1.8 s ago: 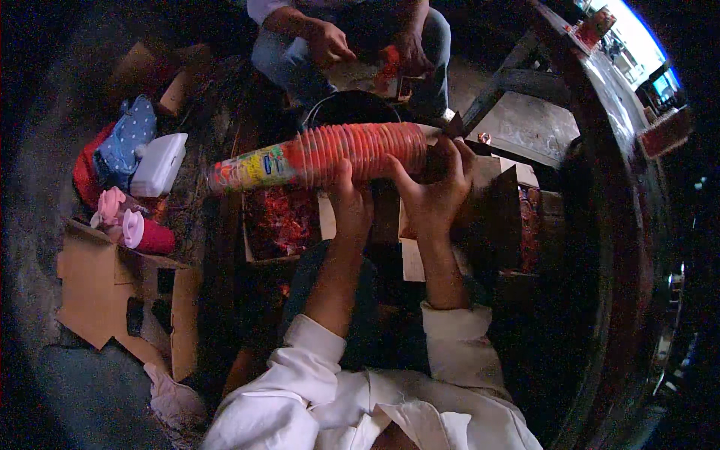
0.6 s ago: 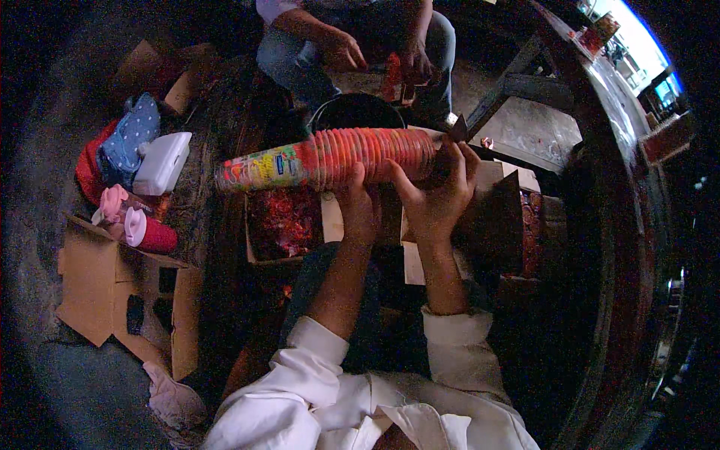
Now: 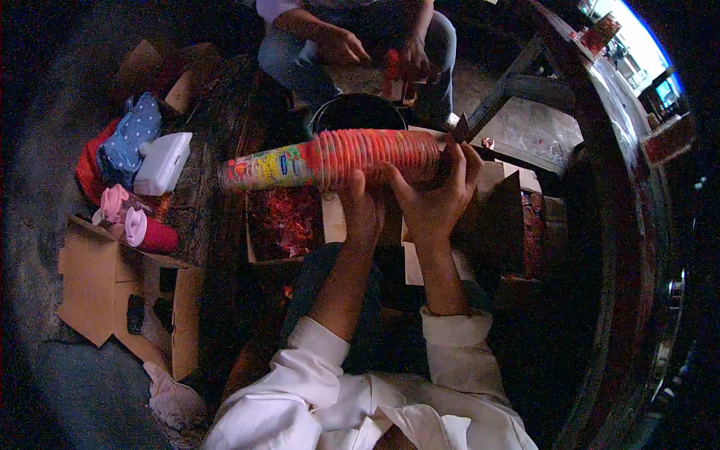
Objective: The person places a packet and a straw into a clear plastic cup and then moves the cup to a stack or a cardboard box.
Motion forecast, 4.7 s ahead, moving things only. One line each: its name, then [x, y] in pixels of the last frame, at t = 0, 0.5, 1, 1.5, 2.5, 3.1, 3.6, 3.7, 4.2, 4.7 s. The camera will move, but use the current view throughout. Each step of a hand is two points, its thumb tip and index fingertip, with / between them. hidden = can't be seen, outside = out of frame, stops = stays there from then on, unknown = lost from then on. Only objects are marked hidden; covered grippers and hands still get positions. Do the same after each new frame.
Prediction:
stack of nested printed plastic cups: [330, 160] [336, 160] [335, 160] [333, 161] [339, 161] [337, 162] [355, 99] [468, 15] [676, 188] [677, 203]
small knife blade: [450, 139] [457, 143] [455, 144] [449, 144] [449, 143] [444, 142] [527, 174] [539, 181] [537, 189] [534, 196]
left hand: [349, 172]/[356, 152] [330, 174]/[353, 149] [332, 175]/[355, 150] [342, 179]/[358, 151] [342, 172]/[364, 148] [349, 174]/[369, 152] [358, 119]/[350, 109] [445, 57]/[437, 45] [634, 195]/[633, 170] [651, 161]/[646, 135]
right hand: [391, 165]/[451, 141] [391, 166]/[460, 136] [385, 169]/[458, 135] [378, 172]/[452, 137] [375, 172]/[448, 138] [368, 172]/[445, 137] [479, 180]/[520, 170] [501, 188]/[536, 179] [514, 203]/[538, 195] [526, 203]/[543, 196]

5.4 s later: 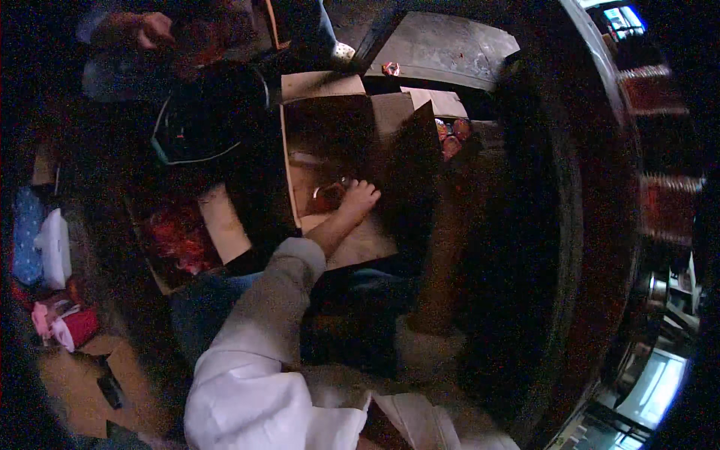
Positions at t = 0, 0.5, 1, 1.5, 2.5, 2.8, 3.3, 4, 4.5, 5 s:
small knife blade: hidden hidden hidden [182, 207] [119, 340] [128, 342] [121, 340] [123, 348] [121, 354] [121, 341]
drink cup with red sealed lid: hidden hidden [323, 118] [107, 344] [119, 340] [114, 345] [125, 354] [126, 340] stops
left hand: [367, 200]/[373, 196] [367, 184]/[365, 184] [305, 139]/[302, 126] [140, 373]/[115, 327] [132, 344]/[119, 322] [135, 351]/[113, 330] [143, 357]/[109, 339] [143, 341]/[119, 325] [137, 343]/[119, 323] [144, 339]/[118, 323]
right hand: [457, 179]/[475, 166] [459, 204]/[477, 191] [440, 161]/[456, 143] [203, 243]/[188, 203] [120, 336]/[114, 336] [132, 338]/[124, 339] [127, 336]/[115, 339] [130, 344]/[120, 348] [127, 350]/[117, 355] [129, 336]/[118, 343]

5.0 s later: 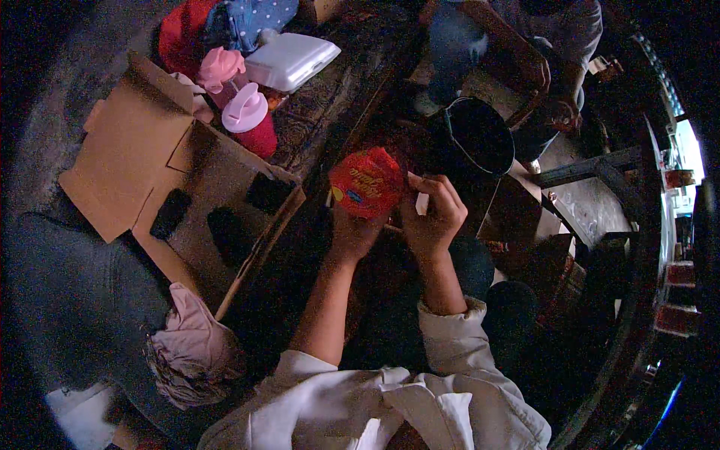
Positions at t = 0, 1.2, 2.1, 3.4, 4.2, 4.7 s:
small knife blade: [404, 180] [412, 181] [423, 188] [424, 186] [416, 187] [417, 186]
drink cup with red sealed lid: [367, 184] [374, 188] [384, 193] [389, 192] [383, 192] [381, 192]
left hand: [398, 202]/[375, 168] [404, 205]/[385, 167] [410, 216]/[397, 175] [412, 213]/[389, 171] [408, 216]/[385, 168] [406, 216]/[389, 173]
right hand: [412, 187]/[412, 178] [416, 194]/[419, 182] [429, 198]/[426, 189] [431, 194]/[430, 183] [427, 202]/[427, 188] [425, 200]/[426, 188]

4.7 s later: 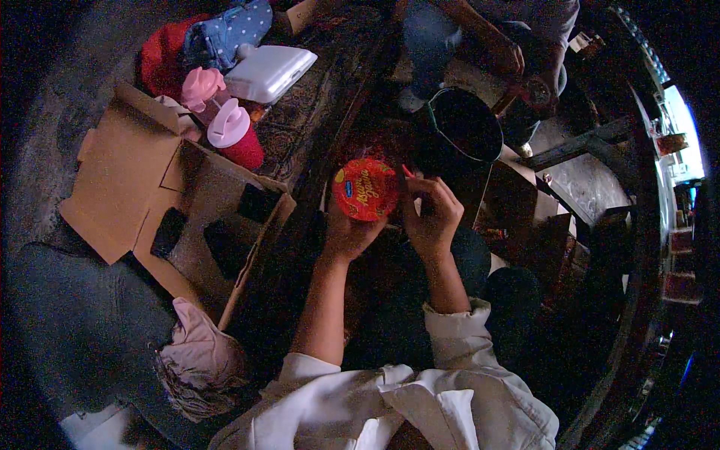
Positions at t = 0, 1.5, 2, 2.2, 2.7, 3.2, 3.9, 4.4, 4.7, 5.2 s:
left hand: [394, 211]/[373, 170] [404, 210]/[377, 164] [400, 211]/[377, 168] [403, 215]/[389, 173] [404, 223]/[384, 176] [393, 208]/[364, 166] [401, 221]/[379, 175] [392, 211]/[363, 176] [396, 209]/[363, 169] [403, 221]/[374, 173]

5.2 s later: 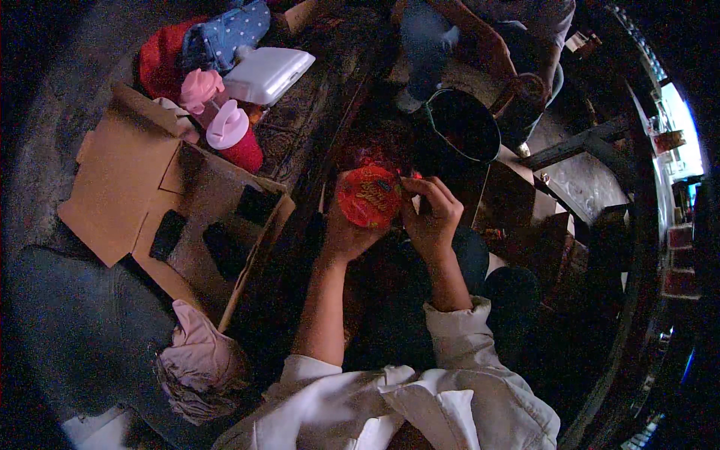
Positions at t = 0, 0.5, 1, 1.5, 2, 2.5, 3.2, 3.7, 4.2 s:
small knife blade: [401, 183] [405, 184] [400, 189] [405, 187] [405, 186] [400, 187] [402, 185] [407, 181] [397, 169]
drink cup with red sealed lid: [370, 197] [374, 196] [365, 188] [365, 189] [371, 192] [365, 190] [368, 195] [372, 195] [354, 186]
left hand: [401, 221]/[371, 173] [401, 215]/[375, 172] [387, 211]/[360, 171] [383, 209]/[364, 170] [396, 215]/[375, 173] [392, 208]/[365, 169] [399, 213]/[370, 173] [396, 217]/[370, 173] [379, 201]/[345, 168]
right hand: [409, 191]/[407, 181] [405, 192]/[411, 177] [403, 190]/[409, 184] [406, 191]/[412, 190] [404, 191]/[412, 187] [406, 193]/[409, 188] [406, 194]/[409, 184] [409, 185]/[415, 179] [398, 174]/[403, 162]

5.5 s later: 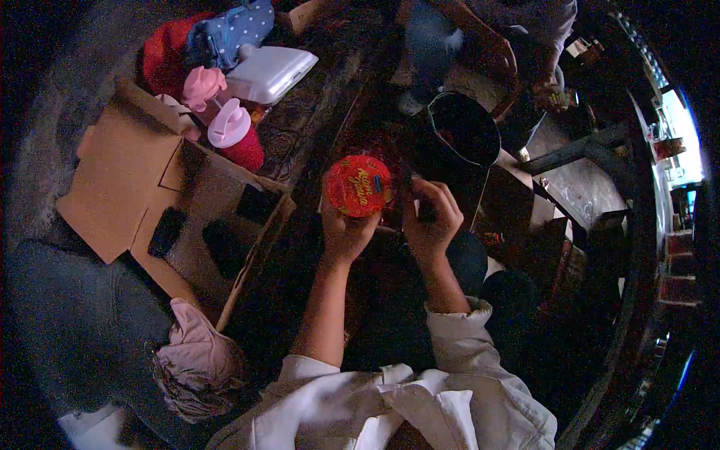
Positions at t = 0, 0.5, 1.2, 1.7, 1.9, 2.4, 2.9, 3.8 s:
drink cup with red sealed lid: [359, 187] [363, 188] [370, 189] [366, 188] [368, 191] [366, 188] [375, 193] [372, 194]
left hand: [386, 203]/[352, 168] [391, 205]/[353, 166] [395, 207]/[366, 168] [391, 203]/[364, 167] [395, 208]/[367, 170] [386, 209]/[362, 171] [394, 212]/[375, 173] [397, 213]/[366, 168]

